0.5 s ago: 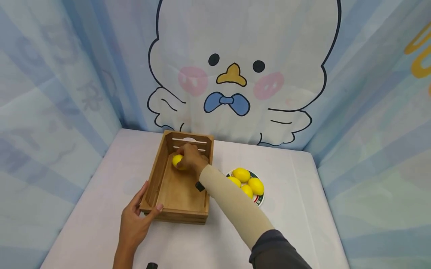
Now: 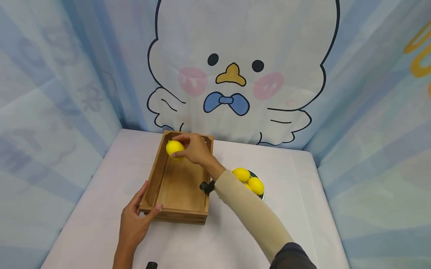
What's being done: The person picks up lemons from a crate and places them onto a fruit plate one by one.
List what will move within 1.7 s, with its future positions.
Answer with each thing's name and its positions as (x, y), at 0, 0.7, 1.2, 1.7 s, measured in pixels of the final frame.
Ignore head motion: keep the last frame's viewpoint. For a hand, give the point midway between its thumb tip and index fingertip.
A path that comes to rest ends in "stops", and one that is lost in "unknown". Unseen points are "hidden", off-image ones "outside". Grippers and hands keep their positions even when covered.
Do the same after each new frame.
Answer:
yellow lemon: (175, 149) (246, 169) (244, 178) (245, 178)
right hand: (175, 147) (246, 165) (245, 173) (246, 172)

